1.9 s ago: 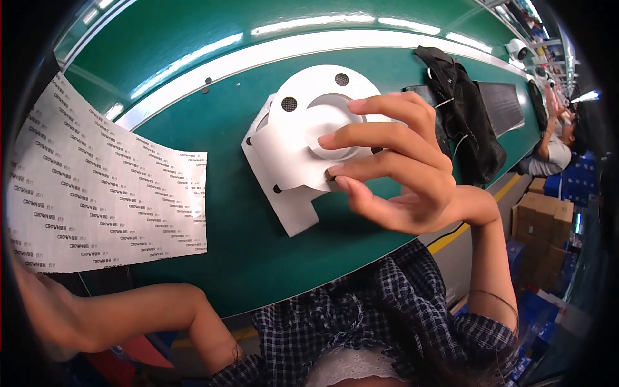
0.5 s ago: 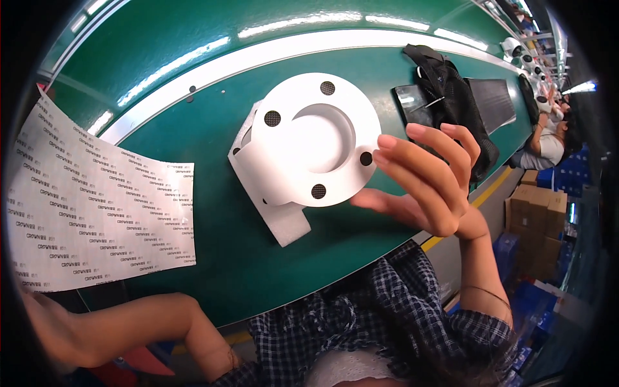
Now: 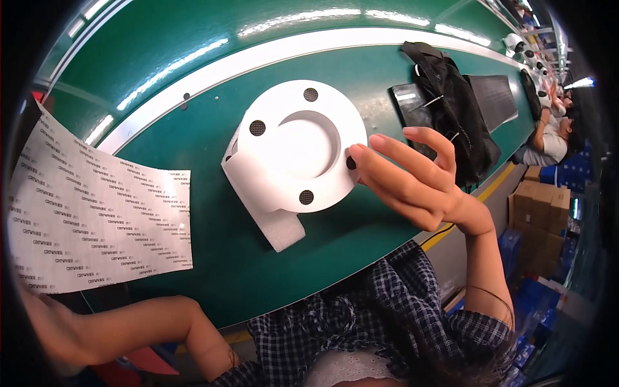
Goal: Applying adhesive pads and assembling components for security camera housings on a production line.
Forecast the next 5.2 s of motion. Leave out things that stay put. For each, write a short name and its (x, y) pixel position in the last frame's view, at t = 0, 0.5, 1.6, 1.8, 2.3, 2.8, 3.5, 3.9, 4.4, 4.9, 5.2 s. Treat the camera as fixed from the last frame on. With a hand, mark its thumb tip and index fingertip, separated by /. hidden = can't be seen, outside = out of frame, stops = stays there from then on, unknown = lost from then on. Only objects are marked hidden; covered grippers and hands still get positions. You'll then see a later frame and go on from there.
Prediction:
sheet of black adhesive pads with white backing: hidden hidden (46, 217) (45, 236) (60, 233) (50, 232) (185, 181) (187, 185) (81, 250) (93, 334) (101, 332)
white security camera housing: (298, 150) (298, 149) (331, 147) (288, 39) outside outside stops
white security camera housing: hidden hidden (37, 192) (37, 192) (37, 192) (37, 192) (37, 192) (37, 192) (37, 192) (37, 192) (65, 141)
right hand: (370, 170)/(366, 165) (353, 153)/(362, 159) (350, 120)/(348, 123) (284, 11)/(301, 14) (291, 7)/(278, 0) (270, 16)/outside (247, 135)/(217, 76) (240, 108)/(227, 82) outside/(165, 44) (79, 121)/(90, 128) (79, 99)/(68, 130)

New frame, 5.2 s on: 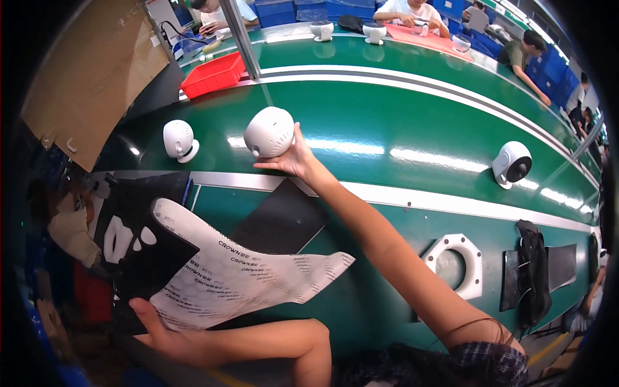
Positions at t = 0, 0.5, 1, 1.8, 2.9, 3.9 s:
sheet of black adhesive pads with white backing: (208, 271) (219, 226) (336, 193) (411, 199) (419, 205) (303, 187)
white security camera housing: (270, 134) (443, 165) (456, 269) (465, 281) stops
left hand: (124, 293)/(116, 279) (120, 229)/(112, 212) (284, 157)/(258, 138) (405, 188)/(393, 175) (417, 189)/(397, 182) (260, 141)/(239, 126)
right hand: (298, 119)/(268, 128) (482, 153)/(427, 136) (428, 297)/(446, 267) (462, 202)/(475, 182) (450, 184)/(500, 138) (471, 254)/(466, 197)

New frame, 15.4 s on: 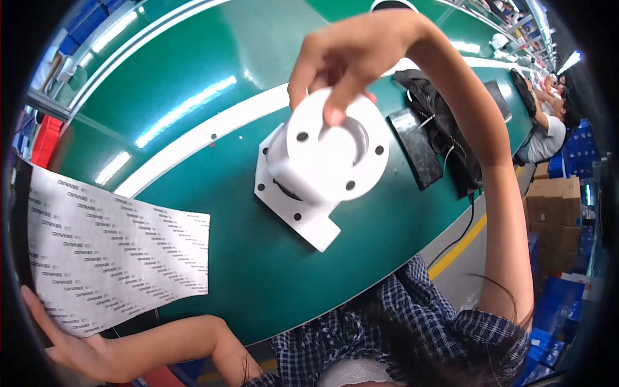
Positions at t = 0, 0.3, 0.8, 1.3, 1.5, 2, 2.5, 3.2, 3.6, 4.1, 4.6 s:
sheet of black adhesive pads with white backing: (106, 252) (102, 248) (105, 248) (114, 234) (113, 226) (113, 224) (112, 216) (95, 242) (97, 245) (104, 228) (103, 236)
white security camera housing: (327, 150) outside (303, 13) (386, 11) stops
white security camera housing: (392, 6) (392, 6) (392, 6) (418, 24) (422, 26) (417, 29) (415, 78) (330, 238) (325, 212) (351, 190) (331, 210)
right hand: (327, 130)/(305, 121) (254, 20)/(251, 15) (301, 64)/(300, 58) (420, 12)/(426, 16) (421, 16)/(427, 21) (417, 23)/(417, 25) (403, 39)/(370, 50) (384, 280)/(390, 212) (371, 253)/(376, 224) (321, 126)/(361, 141) (311, 141)/(348, 163)

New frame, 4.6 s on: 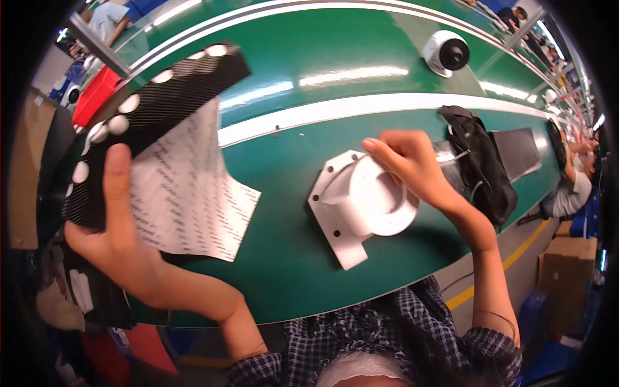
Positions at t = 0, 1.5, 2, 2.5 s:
sheet of black adhesive pads with white backing: (169, 164) (252, 131) (240, 141) (216, 182)
left hand: (116, 149)/(98, 131) (255, 108)/(241, 103) (261, 169)/(193, 83) (293, 172)/(237, 127)
right hand: (363, 143)/(388, 170) (307, 95)/(303, 53) (301, 140)/(301, 1) (294, 172)/(269, 180)

